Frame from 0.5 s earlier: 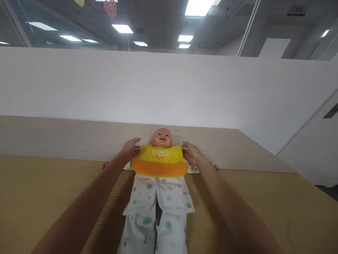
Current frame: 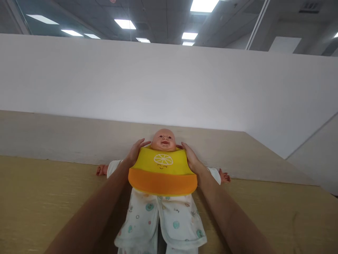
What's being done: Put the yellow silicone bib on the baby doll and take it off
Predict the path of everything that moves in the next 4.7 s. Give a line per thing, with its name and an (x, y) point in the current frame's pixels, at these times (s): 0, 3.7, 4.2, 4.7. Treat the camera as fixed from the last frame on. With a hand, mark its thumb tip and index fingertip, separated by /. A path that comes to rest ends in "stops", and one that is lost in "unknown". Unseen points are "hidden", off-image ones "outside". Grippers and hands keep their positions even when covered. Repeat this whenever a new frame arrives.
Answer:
baby doll in white pajamas: (162, 189) outside outside outside
left hand: (146, 140)/(152, 143) outside outside outside/(144, 239)

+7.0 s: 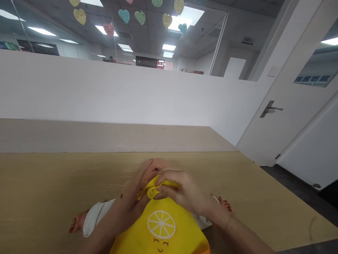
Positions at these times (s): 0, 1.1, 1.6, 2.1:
yellow silicone bib with orange pocket: (161, 226) (231, 160) (227, 174) hidden
right hand: (159, 188)/(156, 189) (228, 119)/(231, 118) (249, 157)/(252, 157) unknown

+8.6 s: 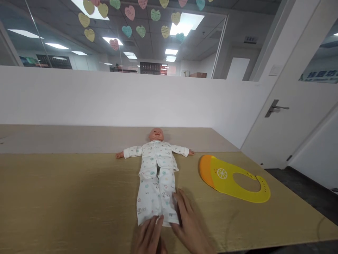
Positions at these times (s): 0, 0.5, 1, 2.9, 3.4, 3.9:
yellow silicone bib with orange pocket: (228, 178) (228, 178) (228, 178) (224, 174) (227, 234) (171, 201)
right hand: (180, 225)/(173, 196) (179, 224)/(174, 195) (180, 223)/(173, 195) (236, 178)/(237, 176) (233, 180)/(217, 176) (204, 172)/(187, 166)

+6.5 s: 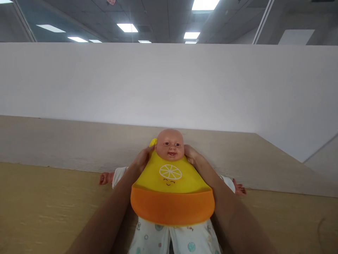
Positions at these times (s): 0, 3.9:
yellow silicone bib with orange pocket: (171, 185) (178, 191)
baby doll in white pajamas: (171, 198) (180, 202)

